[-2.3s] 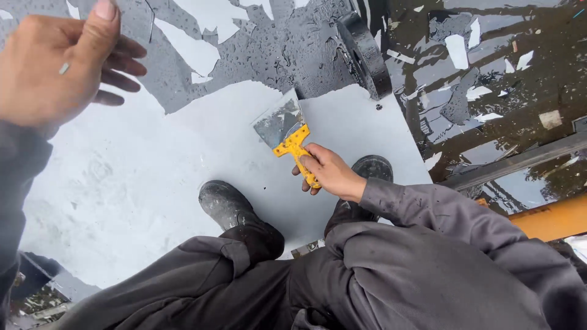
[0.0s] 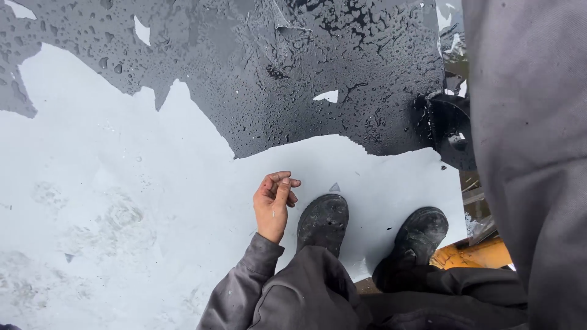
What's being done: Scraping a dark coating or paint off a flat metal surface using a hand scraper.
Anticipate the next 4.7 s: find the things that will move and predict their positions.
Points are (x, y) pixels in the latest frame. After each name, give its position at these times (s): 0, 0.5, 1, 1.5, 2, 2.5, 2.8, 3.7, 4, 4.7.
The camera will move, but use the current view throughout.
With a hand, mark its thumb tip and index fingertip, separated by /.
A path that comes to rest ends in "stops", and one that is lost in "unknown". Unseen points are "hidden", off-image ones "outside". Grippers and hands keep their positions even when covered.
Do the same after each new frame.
yellow-handled scraper: hidden (257, 28) (321, 119) (366, 183) (360, 171) (367, 159) (372, 160) (424, 136) (478, 123) (410, 161)
wide dark coating flake: hidden hidden hidden hidden hidden (381, 127) (384, 132) (419, 86) hidden hidden
left hand: (286, 179)/(290, 175) (298, 165)/(302, 162) (307, 165)/(313, 162) (341, 178)/(342, 173) (360, 172)/(365, 173) (370, 161)/(374, 160) (373, 161)/(374, 169) (390, 78)/(374, 94) (453, 37)/(437, 43) (365, 139)/(363, 141)

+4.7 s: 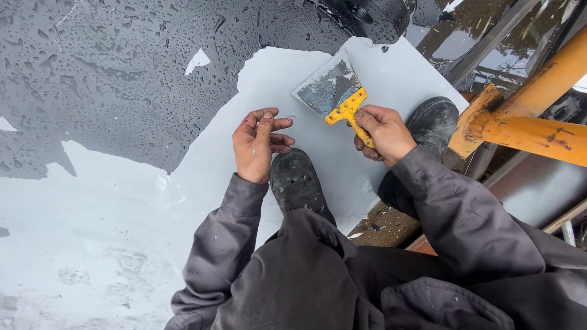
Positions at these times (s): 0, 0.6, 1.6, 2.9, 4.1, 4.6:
yellow-handled scraper: (344, 105) (363, 93) (279, 136) (229, 83) outside (280, 130)
left hand: (267, 115)/(275, 114) (316, 91)/(311, 76) (263, 142)/(260, 135) (211, 75)/(219, 88) outside (266, 145)/(284, 148)
right hand: (358, 115)/(351, 125) (375, 102)/(367, 109) (284, 147)/(280, 153) (226, 98)/(224, 102) (289, 15)/(279, 27) (283, 147)/(277, 151)

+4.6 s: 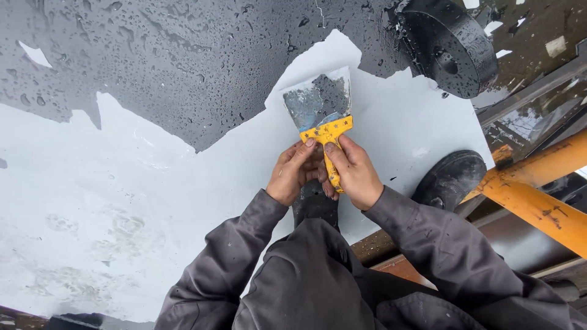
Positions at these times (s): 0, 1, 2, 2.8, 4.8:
yellow-handled scraper: (326, 128) (314, 119) (285, 138) (241, 188) (215, 84)
left hand: (308, 140)/(321, 147) (301, 129)/(315, 136) (273, 139)/(285, 142) (229, 183)/(243, 189) (216, 75)/(231, 79)
right hand: (327, 146)/(317, 148) (316, 134)/(307, 138) (289, 151)/(284, 159) (285, 193)/(282, 205) (314, 156)/(308, 161)

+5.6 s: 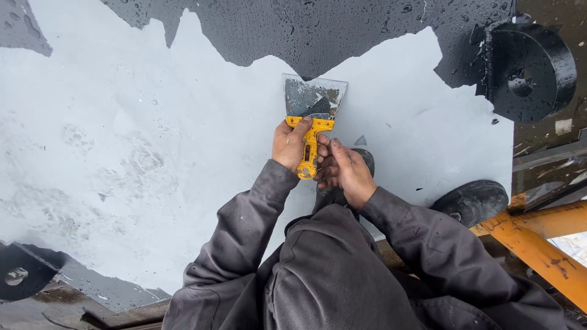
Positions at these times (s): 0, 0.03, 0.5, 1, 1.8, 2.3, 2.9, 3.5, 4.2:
yellow-handled scraper: (311, 122) (312, 119) (320, 88) outside (331, 121) (316, 148) (291, 108) (258, 115) (292, 73)
fan-shaped dark coating flake: hidden hidden (319, 54) (333, 54) (384, 55) (415, 35) outside stops
left hand: (307, 117)/(317, 124) (309, 115)/(318, 123) (320, 80)/(323, 87) outside/(413, 1) (330, 115)/(330, 119) (312, 144)/(317, 141) (288, 115)/(295, 103) (254, 119)/(259, 111) (290, 78)/(293, 68)
right hand: (335, 139)/(321, 154) (336, 136)/(322, 152) (346, 124)/(328, 130) (356, 127)/(342, 128) (413, 66)/(413, 59) (423, 59)/(427, 49) (432, 80)/(418, 78) (362, 97)/(352, 95) (344, 114)/(332, 113)

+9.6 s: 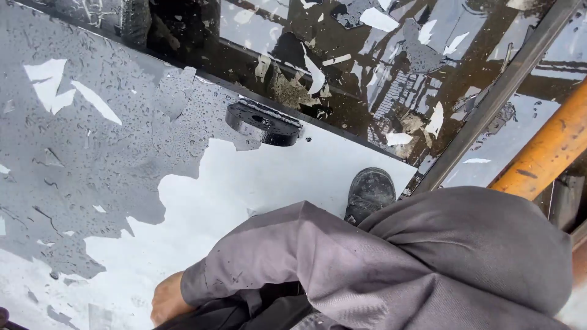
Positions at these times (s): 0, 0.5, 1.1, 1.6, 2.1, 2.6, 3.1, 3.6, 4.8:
yellow-handled scraper: hidden outside (235, 162) (226, 154) (209, 127) (224, 159) (222, 153) (212, 141) (220, 138)
right hand: (168, 323)/(167, 319) (68, 229)/(70, 231) (231, 169)/(232, 176) (220, 161)/(221, 171) (201, 129)/(199, 141) (225, 169)/(224, 177) (222, 162)/(221, 171) (206, 149)/(206, 158) (212, 141)/(211, 151)

